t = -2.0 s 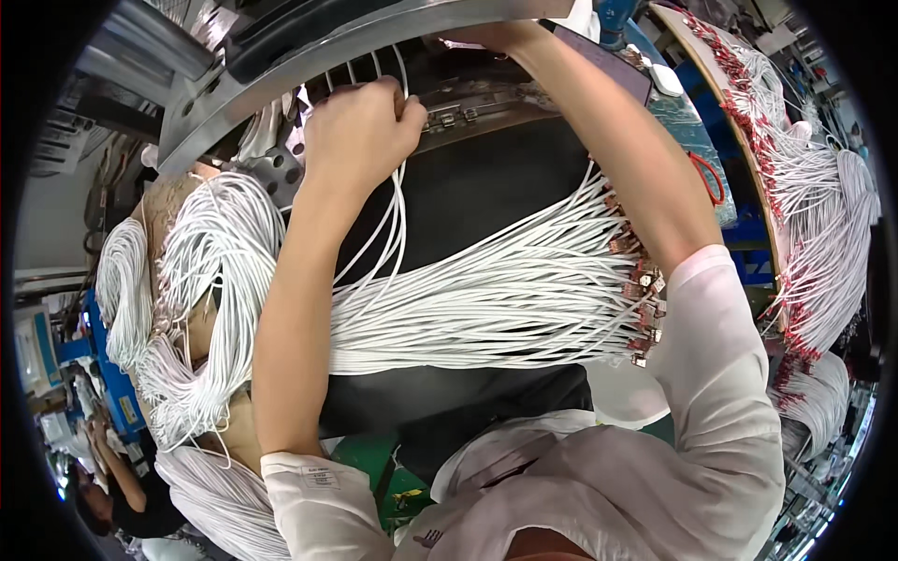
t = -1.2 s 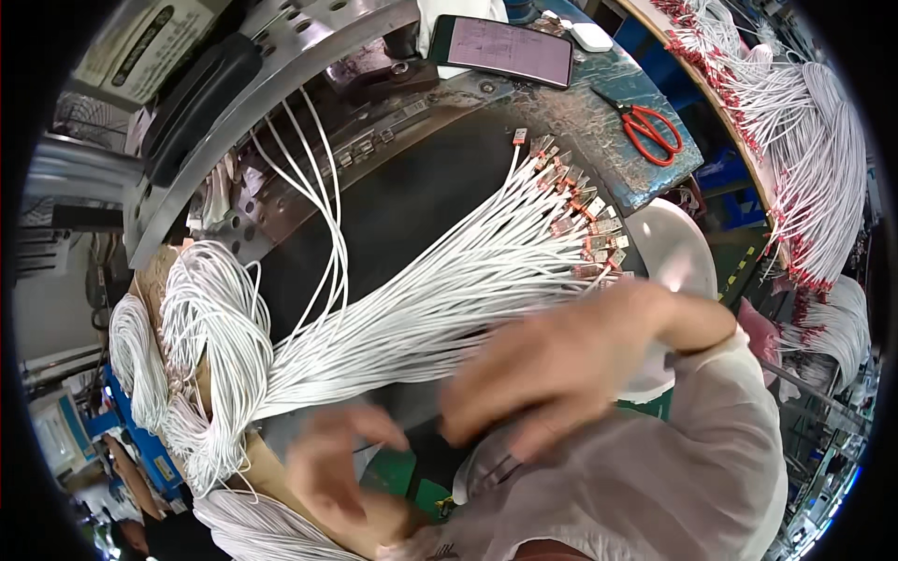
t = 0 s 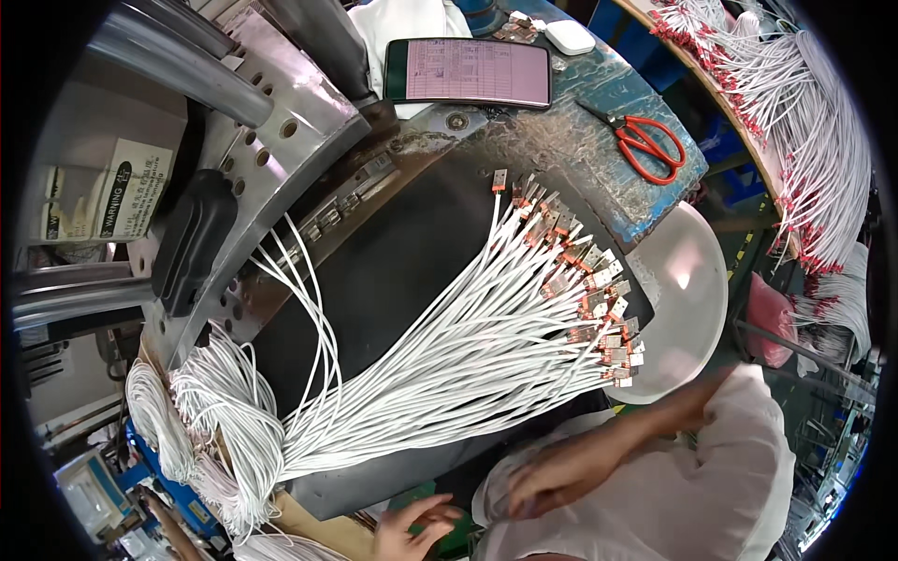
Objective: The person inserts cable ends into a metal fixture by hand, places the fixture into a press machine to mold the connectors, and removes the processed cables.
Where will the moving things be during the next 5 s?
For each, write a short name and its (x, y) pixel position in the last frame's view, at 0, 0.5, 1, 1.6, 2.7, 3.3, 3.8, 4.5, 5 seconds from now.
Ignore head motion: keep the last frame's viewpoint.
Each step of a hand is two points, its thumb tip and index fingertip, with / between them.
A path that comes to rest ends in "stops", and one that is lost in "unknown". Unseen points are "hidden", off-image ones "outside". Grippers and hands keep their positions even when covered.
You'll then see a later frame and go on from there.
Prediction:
metal fixture bar: (331, 213) (331, 213) (331, 213) (331, 213) (322, 233) (315, 279) (325, 271) (334, 308) (337, 300)
four white USB cables: (320, 323) (264, 308) (238, 324) stops
four white USB cables: hidden hidden hidden (311, 394) (402, 447) (419, 420) (419, 411) stops
left hand: (426, 509)/(439, 501) (305, 352)/(302, 322) (286, 342)/(282, 326) (258, 412)/(247, 410) (344, 341)/(369, 330) (382, 323)/(377, 315) (370, 321)/(374, 324) (348, 323)/(361, 334) (344, 326)/(356, 320)
right hand: (533, 519)/(508, 510) (397, 383)/(402, 349) (419, 356)/(423, 333) (436, 348)/(437, 323) (356, 246)/(357, 191) (342, 283)/(352, 284) (351, 268)/(357, 266) (350, 307)/(366, 299) (360, 323)/(364, 295)

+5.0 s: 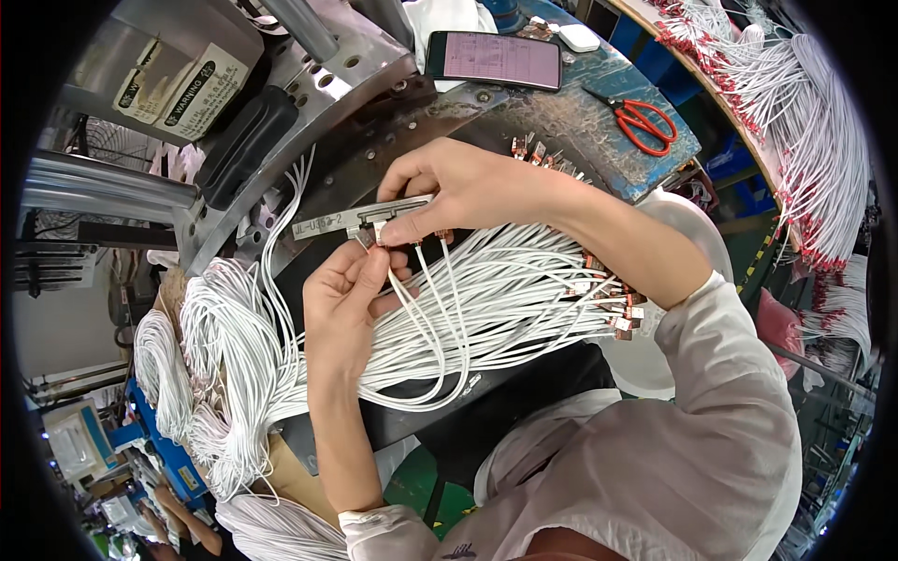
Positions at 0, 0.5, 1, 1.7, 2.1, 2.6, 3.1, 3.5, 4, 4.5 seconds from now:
metal fixture bar: (373, 213) (386, 227) (421, 207) stops
metal fixture bar: hidden hidden hidden hidden hidden (323, 189) (346, 173) stops
black smartphone: (494, 60) (494, 60) (491, 56) (494, 59) (494, 59) (494, 59) (480, 54) (461, 36) (455, 22) (468, 42)
four white USB cables: (271, 250) (271, 250) (271, 250) (271, 245) (272, 250) (231, 275) hidden hidden hidden hidden
four white USB cables: (438, 330) (448, 334) (451, 309) (451, 309) (451, 309) (451, 309) (451, 309) (451, 309) (451, 309) (469, 277)
left hand: (373, 246)/(384, 245) (373, 244)/(398, 251) (353, 239)/(364, 251) (316, 163)/(307, 137) (323, 154)/(316, 157) (198, 326)/(180, 316) (339, 286)/(328, 273) (335, 285)/(322, 277) (344, 287)/(332, 284) (492, 304)/(457, 263)
right hand: (390, 236)/(394, 223) (405, 247)/(400, 226) (501, 80)/(502, 39) (324, 84)/(311, 75) (336, 93)/(332, 85) (354, 167)/(353, 153) (502, 78)/(488, 16) (480, 76)/(499, 12) (438, 49)/(487, 7) (483, 182)/(468, 166)

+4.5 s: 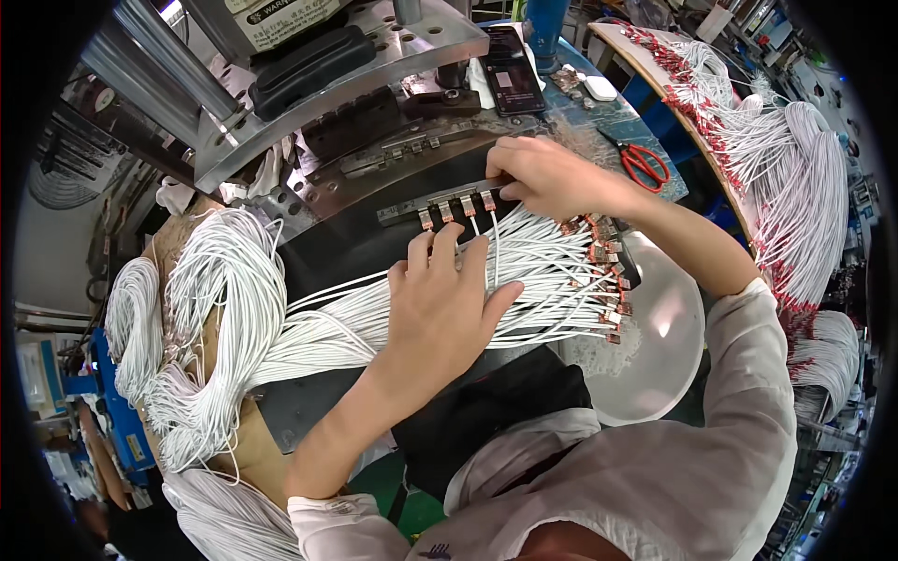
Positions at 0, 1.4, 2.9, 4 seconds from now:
four white USB cables: (484, 266) (348, 132) (381, 207) (381, 207)
looped bundle of white cables: (236, 273) (236, 273) (236, 273) (220, 290)
left hand: (507, 287)/(482, 247) (392, 153)/(359, 134) (370, 420)/(359, 416) (230, 372)/(205, 351)
right hand: (506, 190)/(494, 175) (402, 142)/(382, 117) (572, 337)/(539, 322) (244, 310)/(251, 233)

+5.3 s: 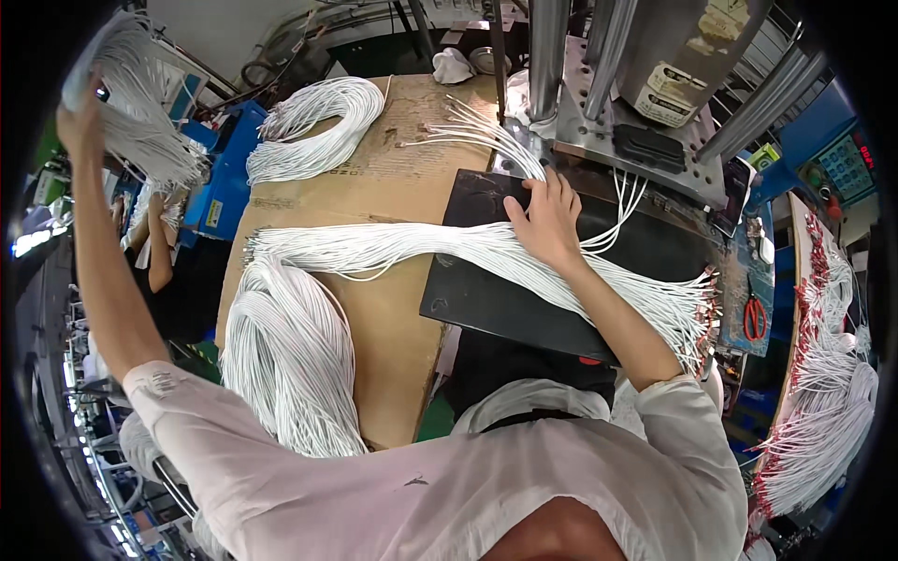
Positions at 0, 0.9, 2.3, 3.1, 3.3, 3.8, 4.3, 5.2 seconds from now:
four white USB cables: hidden hidden hidden (616, 256) (652, 250) (645, 281) (654, 271) (608, 311)
looped bundle of white cables: (123, 91) (331, 112) (352, 121) stops
left hand: (121, 69)/(100, 78) (340, 128)/(316, 94) (576, 288)/(582, 258) (572, 230)/(567, 221) (568, 236)/(572, 231) (582, 252)/(593, 248) (595, 254)/(595, 247) (668, 270)/(666, 274)
right hand: (514, 203)/(530, 182) (496, 208)/(524, 183) (648, 355)/(675, 306) (654, 298)/(655, 277) (696, 311)/(698, 288) (674, 292)/(680, 277) (713, 284)/(713, 282) (713, 242)/(705, 228)

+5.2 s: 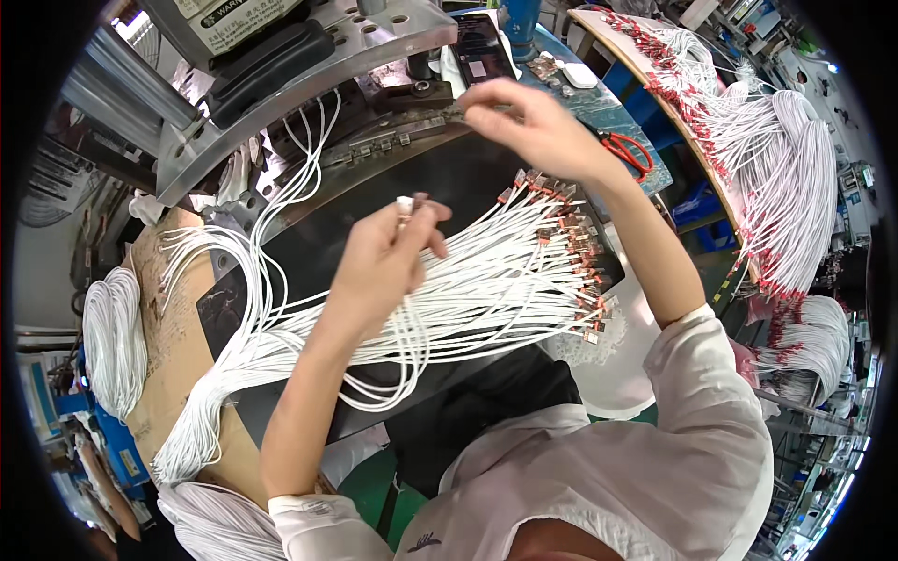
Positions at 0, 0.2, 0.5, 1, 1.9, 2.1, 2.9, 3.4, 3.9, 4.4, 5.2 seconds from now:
metal fixture bar: hidden hidden hidden hidden hidden hidden hidden hidden hidden (311, 105) (380, 141)
metal fixture bar: (376, 144) (376, 144) (376, 144) (376, 144) (386, 163) (375, 159) (367, 181) (381, 185) (394, 202) (402, 189) (402, 189)
four white USB cables: (292, 191) (292, 191) (292, 191) (292, 191) (292, 191) (292, 191) (292, 191) (292, 191) (292, 191) (256, 225) (201, 239)
four white USB cables: (413, 330) (410, 324) (410, 309) (415, 310) (408, 304) (422, 305) (421, 302) (425, 304) (439, 304) (443, 271) (443, 271)
left hand: (443, 215)/(455, 216) (378, 227)/(390, 215) (388, 227)/(394, 220) (391, 225)/(399, 220) (390, 223)/(393, 216) (409, 226)/(409, 219) (400, 213)/(407, 225) (393, 220)/(406, 225) (401, 229)/(415, 252) (347, 173)/(338, 156) (200, 248)/(181, 228)
right hand: (481, 124)/(466, 117) (490, 77)/(489, 53) (491, 98)/(490, 63) (461, 78)/(517, 50) (401, 167)/(417, 149) (407, 173)/(418, 181) (404, 184)/(398, 191) (413, 211)/(402, 194) (420, 218)/(407, 195) (378, 112)/(364, 98) (412, 129)/(412, 113)

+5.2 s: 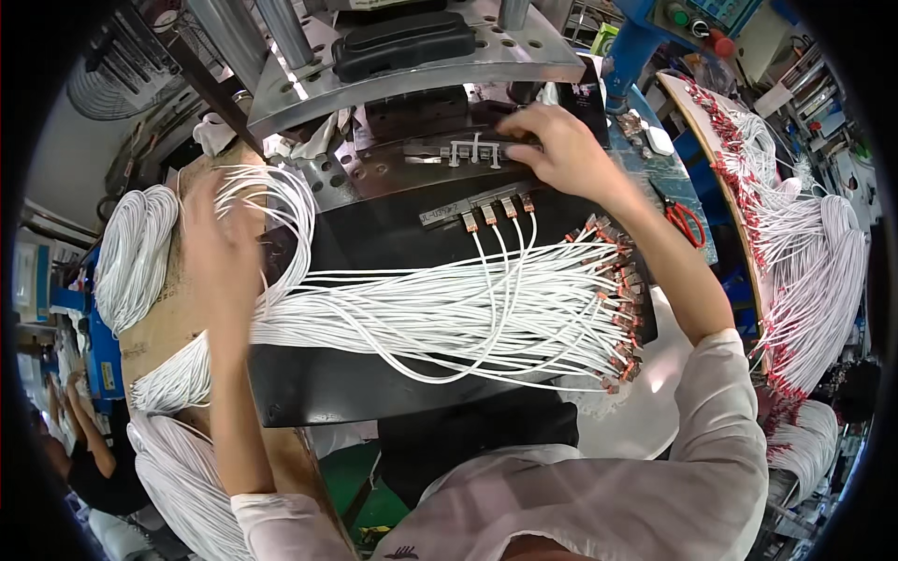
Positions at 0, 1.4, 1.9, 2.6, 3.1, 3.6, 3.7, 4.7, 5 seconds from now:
four white USB cables: (504, 288) (432, 224) (436, 218) (436, 218) (436, 218) hidden hidden hidden hidden
left hand: (270, 190)/(254, 164) (447, 128)/(427, 136) (417, 488)/(436, 449) (363, 431)/(368, 424) (369, 438)/(365, 431) (394, 511)/(392, 509) (394, 512)/(392, 510) (426, 524)/(422, 520) (440, 523)/(436, 519)
right hand: (505, 147)/(508, 131) (474, 66)/(469, 51) (587, 482)/(541, 467) (593, 381)/(571, 371) (597, 387)/(587, 375) (583, 495)/(576, 473) (583, 495)/(575, 471) (582, 493)/(580, 467) (594, 507)/(592, 480)

